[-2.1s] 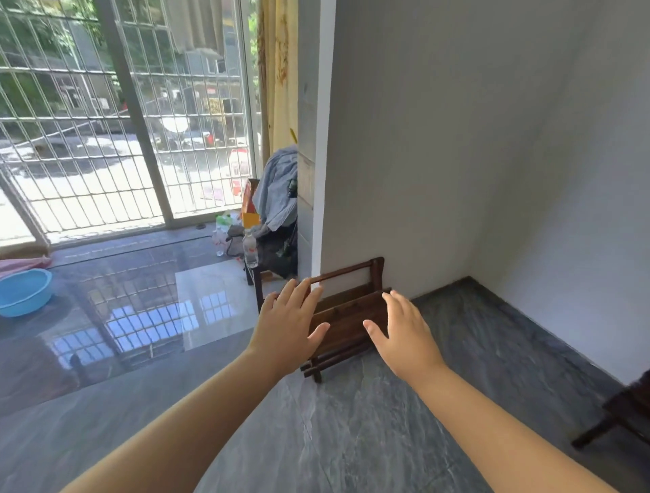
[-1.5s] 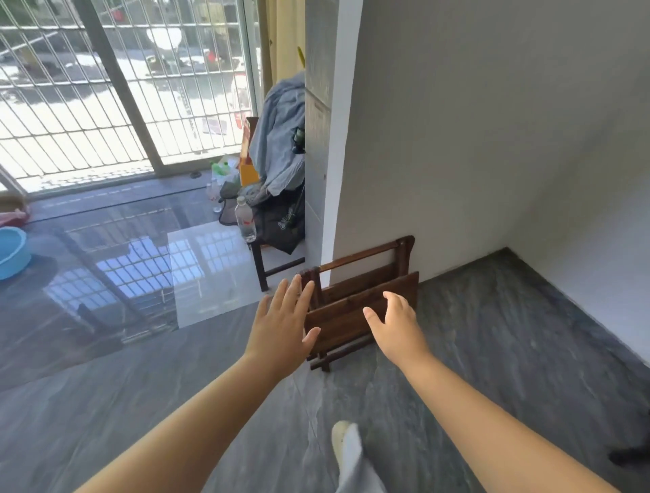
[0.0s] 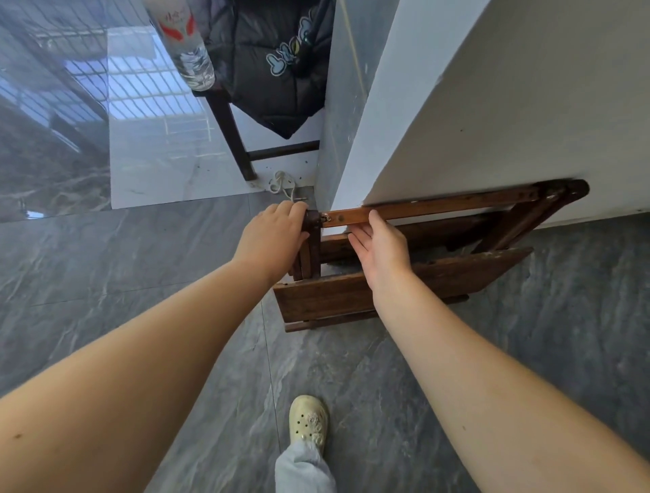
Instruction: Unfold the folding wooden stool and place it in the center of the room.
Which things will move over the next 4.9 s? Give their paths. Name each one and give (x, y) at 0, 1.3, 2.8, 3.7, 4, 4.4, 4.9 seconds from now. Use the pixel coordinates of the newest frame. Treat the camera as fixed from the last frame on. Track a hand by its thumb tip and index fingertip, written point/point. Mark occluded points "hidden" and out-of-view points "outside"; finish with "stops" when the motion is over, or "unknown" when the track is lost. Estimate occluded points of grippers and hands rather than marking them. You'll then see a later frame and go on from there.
folding wooden stool: (421, 259) (388, 384) outside outside outside outside outside
left hand: (308, 227)/(306, 201) outside outside outside outside outside outside
right hand: (368, 213)/(363, 213) outside outside outside outside outside outside

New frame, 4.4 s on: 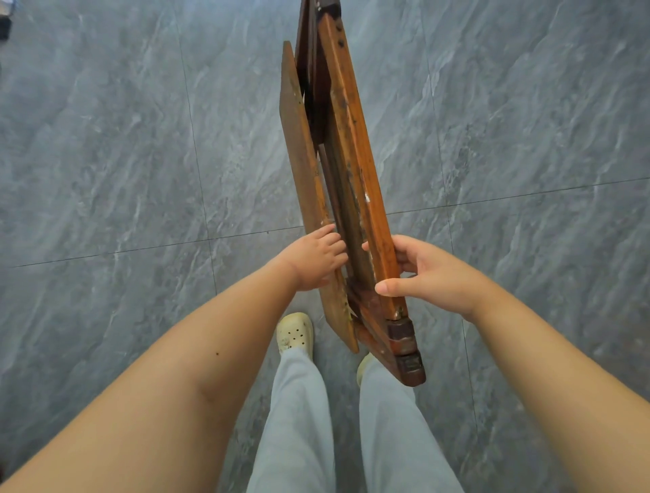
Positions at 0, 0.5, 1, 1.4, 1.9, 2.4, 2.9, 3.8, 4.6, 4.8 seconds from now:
folding wooden stool: (340, 193) (246, 213) (94, 232) (64, 244) (29, 256) (46, 258) (39, 258) (27, 268) (154, 219) (184, 199)
left hand: (331, 277)/(344, 251) (251, 310)/(257, 286) (205, 319)/(155, 312) (177, 318)/(124, 323) (139, 326)/(87, 337) (166, 326)/(110, 330) (141, 322)/(91, 334) (143, 326)/(99, 339) (268, 279)/(225, 291) (304, 267)/(271, 274)
right hand: (373, 285)/(362, 245) (332, 297)/(325, 257) (286, 301)/(296, 231) (262, 310)/(272, 238) (224, 315)/(237, 242) (224, 268)/(245, 209) (218, 273)/(232, 216) (210, 271)/(204, 215) (272, 207)/(282, 152) (282, 197)/(297, 139)

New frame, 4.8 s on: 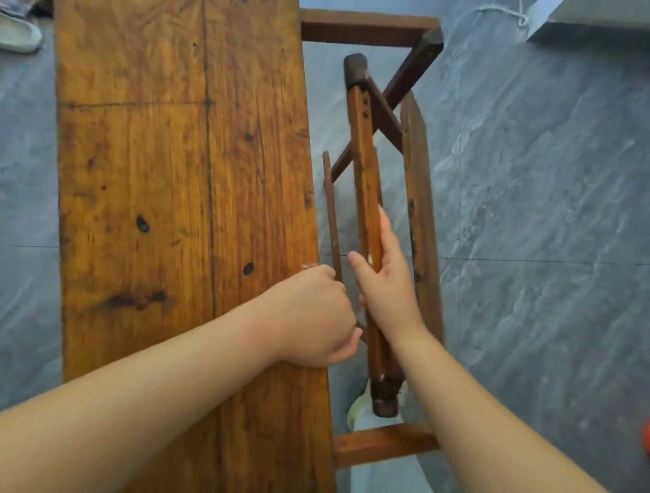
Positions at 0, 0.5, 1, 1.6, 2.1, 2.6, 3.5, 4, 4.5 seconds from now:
folding wooden stool: (259, 239) (269, 240) (272, 240) (296, 235) (289, 238) (318, 234) (415, 237) (432, 240) (417, 238)
left hand: (374, 331)/(330, 327) (362, 333)/(318, 331) (361, 340)/(357, 308) (364, 321)/(387, 300) (363, 319)/(391, 297) (371, 322)/(361, 316) (389, 323)/(360, 315) (445, 363)/(395, 320) (440, 349)/(391, 314)
right hand: (351, 251)/(377, 199) (373, 236)/(375, 204) (370, 230)/(337, 233) (400, 244)/(375, 239) (431, 306)/(400, 288) (443, 316)/(418, 292) (493, 352)/(512, 329) (485, 370)/(503, 322) (433, 357)/(448, 316)

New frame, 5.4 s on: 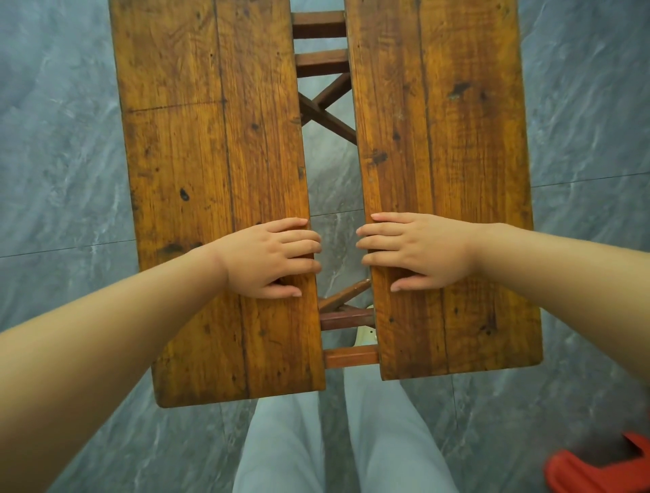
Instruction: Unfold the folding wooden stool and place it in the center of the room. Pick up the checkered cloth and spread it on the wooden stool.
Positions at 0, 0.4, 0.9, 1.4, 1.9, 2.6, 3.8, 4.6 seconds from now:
folding wooden stool: (333, 188) (333, 186) (334, 185) (331, 187) (325, 181) (331, 209) (324, 214) (339, 252)
left hand: (305, 287)/(318, 263) (317, 282)/(326, 262) (309, 285)/(303, 220) (290, 287)/(280, 222) (272, 294)/(194, 276) (265, 341)/(191, 319) (270, 360)/(198, 339) unknown
right hand: (384, 281)/(364, 252) (370, 279)/(360, 252) (382, 281)/(375, 220) (398, 287)/(383, 227) (415, 264)/(480, 219) (414, 333)/(477, 294) (419, 349)/(481, 312) unknown

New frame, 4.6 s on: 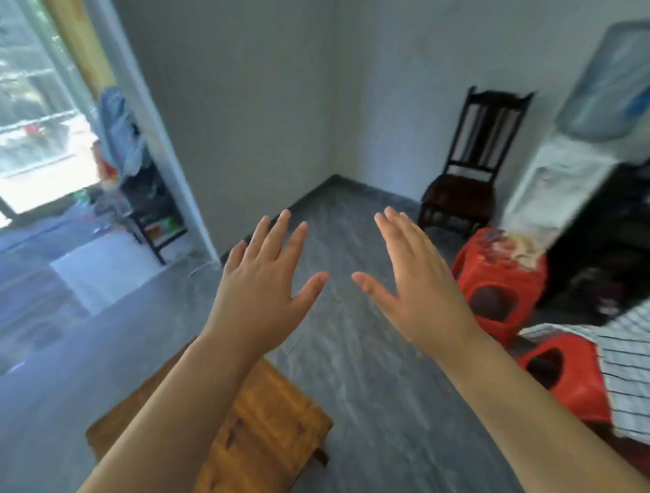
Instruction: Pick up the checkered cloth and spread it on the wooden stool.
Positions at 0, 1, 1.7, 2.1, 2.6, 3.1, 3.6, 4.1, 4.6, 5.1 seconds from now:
white checkered cloth: (622, 361) (622, 361) (622, 361) (622, 361) (622, 361) (622, 361) (646, 385) (646, 385) (648, 387) outside
left hand: (325, 272)/(304, 221) outside outside outside/(642, 377) (626, 398)/(614, 375) (606, 384)/(605, 379) (616, 390)/(620, 403) (649, 425)/(646, 428) (648, 430)/(647, 423) outside/(649, 420)
right hand: (355, 270)/(378, 214) outside outside outside outside outside outside outside outside outside

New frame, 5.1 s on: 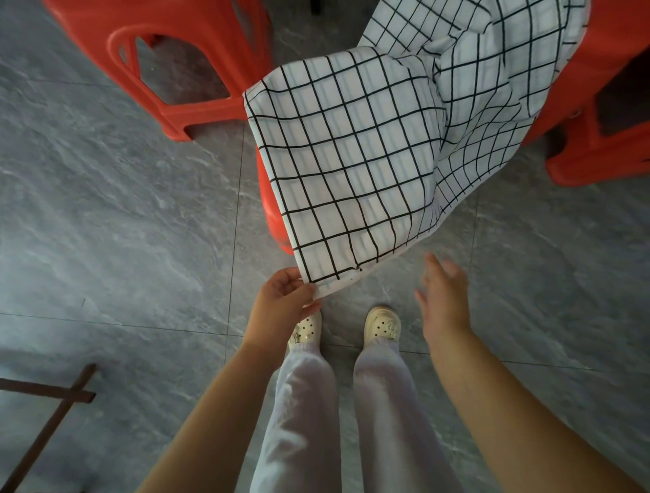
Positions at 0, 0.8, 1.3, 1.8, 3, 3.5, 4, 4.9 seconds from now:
white checkered cloth: (416, 122) (413, 131) (414, 132) (427, 120) (301, 221) (164, 387) outside outside
left hand: (314, 288)/(316, 277) (287, 258)/(297, 262) (286, 224)/(293, 194) (270, 213)/(281, 184) unknown
right hand: (425, 255)/(436, 258) (400, 236)/(407, 238) (412, 227)/(472, 204) (453, 213)/(443, 196) outside unknown

